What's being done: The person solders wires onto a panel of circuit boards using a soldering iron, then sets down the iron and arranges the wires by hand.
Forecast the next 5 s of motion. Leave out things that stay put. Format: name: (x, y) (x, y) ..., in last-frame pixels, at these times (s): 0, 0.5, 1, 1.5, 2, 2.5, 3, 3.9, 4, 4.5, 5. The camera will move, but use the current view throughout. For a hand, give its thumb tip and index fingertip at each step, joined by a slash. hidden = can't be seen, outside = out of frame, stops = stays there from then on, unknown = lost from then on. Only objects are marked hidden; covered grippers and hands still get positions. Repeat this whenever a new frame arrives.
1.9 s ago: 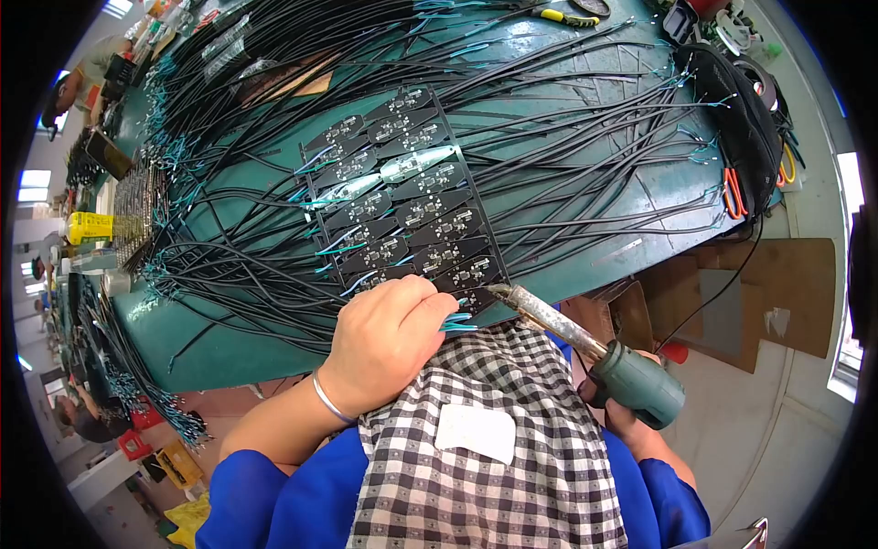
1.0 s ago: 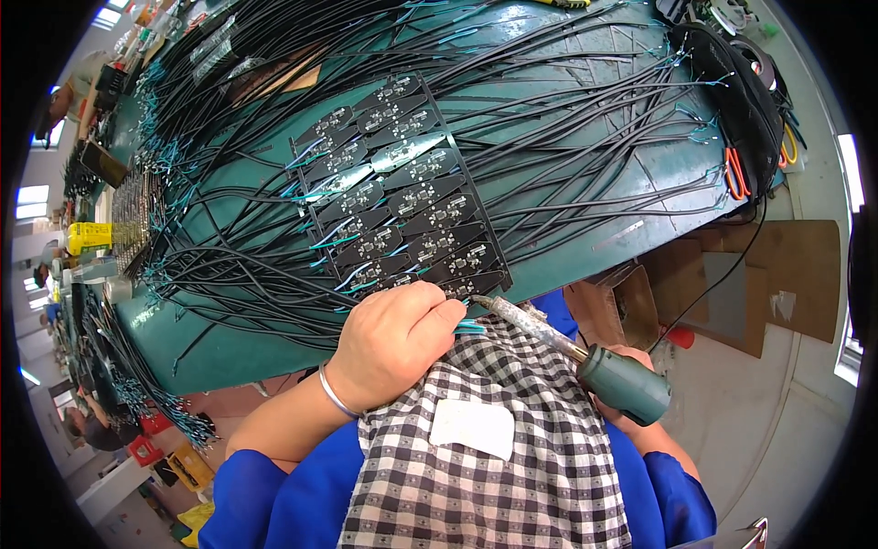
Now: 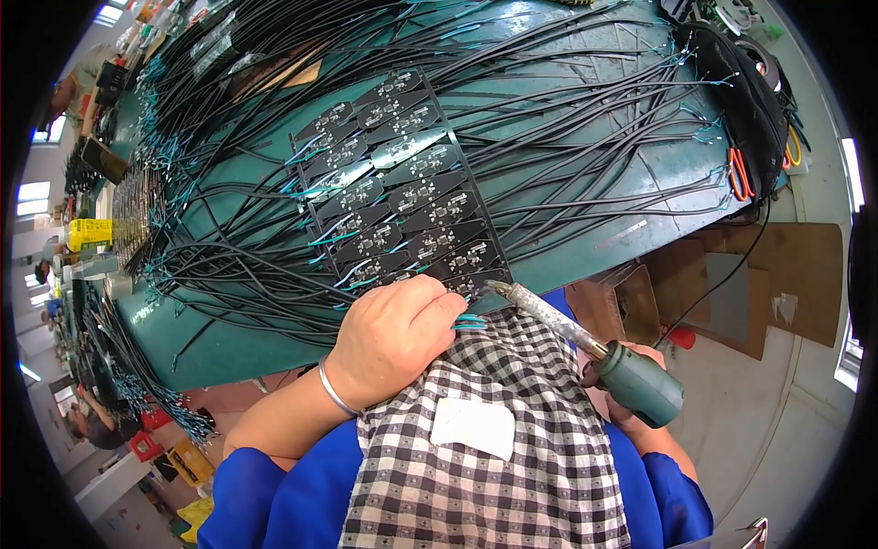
green soldering gun: (617, 366) (619, 359) (601, 351) (595, 353) (625, 331) (634, 319) (610, 318) (612, 319) (612, 314) (595, 309) (622, 292)
handful of black cables with blue tips: (333, 307) (328, 300) (320, 291) (320, 293) (319, 290) (289, 277) (301, 263) (301, 263) (299, 258) stops
left hand: (443, 328)/(457, 305) (434, 322)/(454, 301) (430, 300)/(445, 279) (428, 301)/(441, 279) (432, 301)/(439, 278) (404, 278)/(418, 249) (411, 270)/(422, 241) (414, 265)/(422, 242) (410, 258)/(419, 232) stops
right hand: (588, 395)/(595, 364) (591, 391)/(593, 362) (583, 378)/(588, 350) (576, 376)/(586, 348) (593, 358)/(595, 335) (607, 347)/(601, 320) (585, 353)/(591, 313) (586, 353)/(593, 314) (587, 346)/(591, 314) (575, 339)/(582, 302) (591, 326)/(590, 298)

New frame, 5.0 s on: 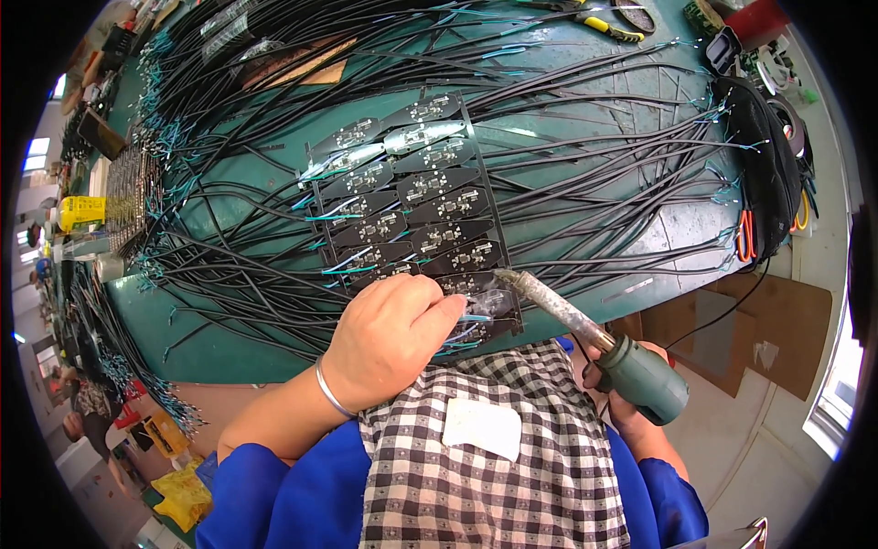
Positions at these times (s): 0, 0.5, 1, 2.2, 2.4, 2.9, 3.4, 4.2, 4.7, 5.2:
green soldering gun: (624, 361) (612, 352) (598, 347) (602, 343) (601, 345) (637, 328) (641, 320) (613, 316) (596, 308) (616, 303)
handful of black cables with blue tips: (329, 312) (322, 299) (320, 288) (320, 291) (321, 294) (318, 294) (318, 285) (296, 232) stops
left hand: (443, 324)/(453, 302) (428, 312)/(449, 284) (434, 291)/(444, 268) (431, 296)/(446, 270) (430, 297)/(446, 273) (434, 299)/(447, 272) (452, 297)/(458, 271) (413, 236)/(429, 208) stops
right hand: (593, 388)/(595, 361) (587, 377)/(585, 354) (577, 368)/(584, 343) (581, 375)/(582, 344) (582, 371)/(586, 341) (615, 354)/(600, 347) (618, 343)/(603, 332) (579, 342)/(586, 320) (571, 348)/(574, 314) (587, 341)/(588, 304)

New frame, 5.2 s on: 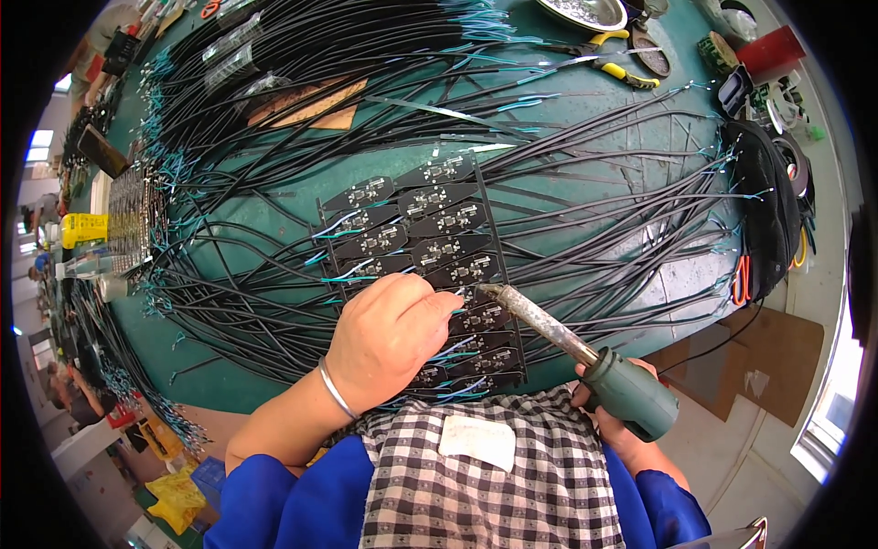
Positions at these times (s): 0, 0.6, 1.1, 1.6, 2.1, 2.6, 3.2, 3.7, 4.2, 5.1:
green soldering gun: (610, 375) (603, 379) (597, 380) (595, 383) (594, 379) (605, 384) (590, 385) (646, 375) hidden (617, 309)
handful of black cables with blue tips: (329, 316) (333, 314) (332, 315) (332, 314) (333, 315) (336, 318) (335, 317) (339, 320) (284, 369) (290, 241)
left hand: (435, 319)/(453, 302) (440, 322)/(459, 305) (440, 322)/(456, 305) (440, 323)/(456, 305) (440, 327)/(456, 304) (442, 328)/(457, 305) (442, 328)/(458, 306) (439, 325)/(464, 311) (421, 362)/(426, 346) (406, 243)/(415, 220)
right hand: (583, 407)/(586, 374) (577, 407)/(578, 383) (574, 409)/(576, 385) (577, 409)/(583, 382) (578, 401)/(581, 388) (583, 397)/(582, 391) (574, 406)/(580, 385) (632, 406)/(644, 353) unknown

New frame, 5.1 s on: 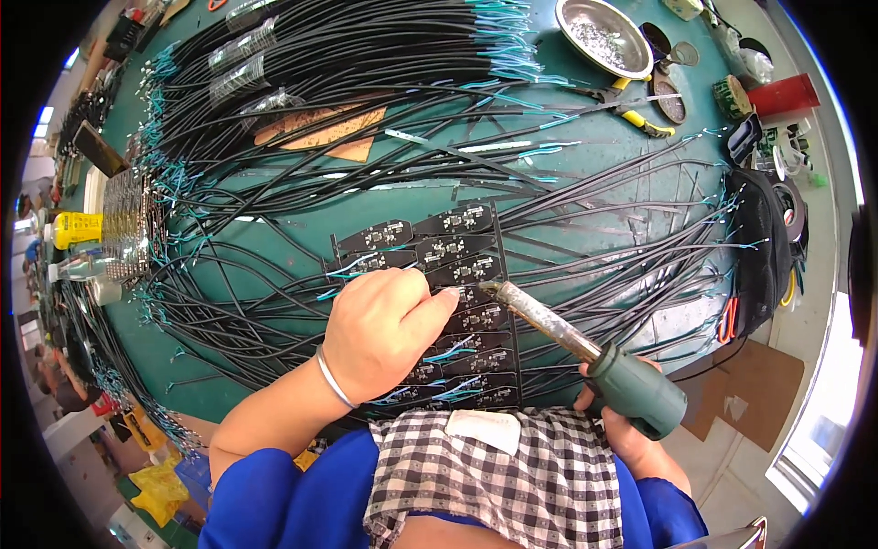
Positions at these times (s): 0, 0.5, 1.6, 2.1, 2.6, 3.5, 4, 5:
green soldering gun: (615, 372) (592, 364) (601, 365) (595, 365) (619, 368) (596, 380) (584, 381) (753, 347)
handful of black cables with blue tips: (321, 307) (316, 304) (323, 309) (325, 310) (326, 313) (338, 313) (336, 309) hidden
left hand: (437, 314)/(447, 295) (433, 314)/(443, 296) (442, 315)/(452, 298) (437, 312)/(455, 296) (439, 313)/(458, 296) (452, 318)/(453, 312) (448, 316)/(451, 309) (581, 116)/(572, 108)
right hand: (587, 405)/(592, 367) (569, 402)/(575, 377) (579, 400)/(582, 376) (585, 391)/(593, 367) (592, 399)/(588, 381) (590, 402)/(584, 392) (580, 401)/(581, 389) (736, 389)/(734, 334)

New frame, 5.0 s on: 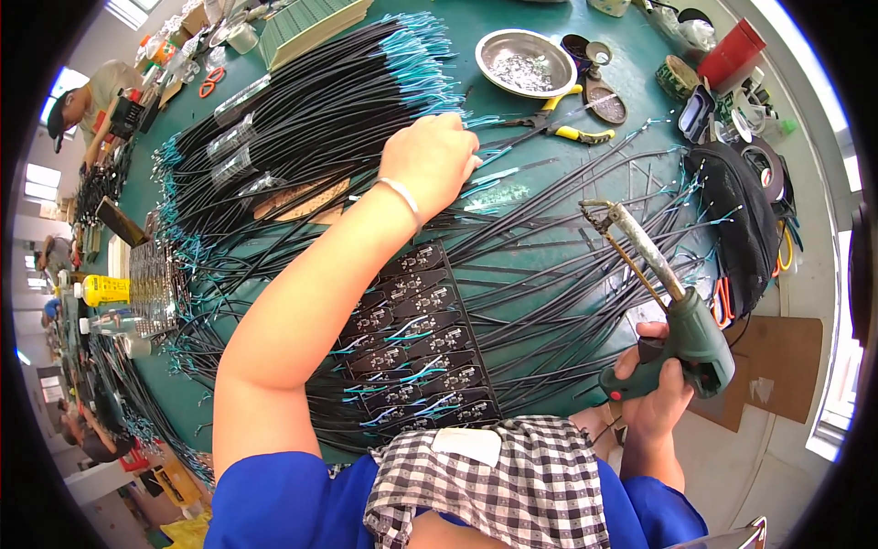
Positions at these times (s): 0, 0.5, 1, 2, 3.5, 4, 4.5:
green soldering gun: (690, 318) (685, 332) (641, 296) (518, 311) (532, 329) (523, 335) (520, 337)
single black cable with blue tips: (405, 154) hidden hidden (284, 292) (297, 294) stops
right hand: (673, 365)/(669, 311) (676, 367)/(664, 327) (624, 352)/(614, 293) (503, 354)/(526, 311) (518, 373)/(516, 344) (511, 381)/(509, 354) (508, 376)/(508, 352)

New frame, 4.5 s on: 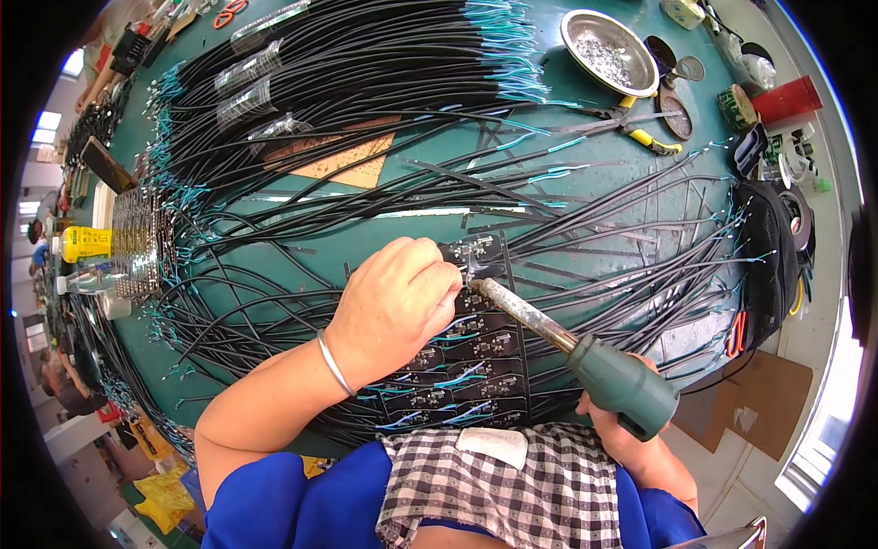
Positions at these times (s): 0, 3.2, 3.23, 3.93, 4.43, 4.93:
green soldering gun: (597, 362) (669, 486) (674, 482) (692, 476) (697, 464) (696, 467)
black circuit board panel: (442, 335) (465, 367) (466, 365) (425, 382) stops
loose bunch of black cables: (362, 198) (362, 198) (362, 198) (362, 198) (347, 181) (343, 180)
left hand: (441, 293)/(451, 286) (404, 481)/(415, 473) (403, 480)/(413, 472) (333, 324)/(356, 285) (335, 253)/(327, 190) (319, 248)/(321, 206)
right hand: (578, 404)/(583, 378) (656, 497)/(653, 475) (659, 495)/(655, 473) (673, 497)/(671, 467) (674, 488)/(671, 458) (674, 490)/(673, 461)

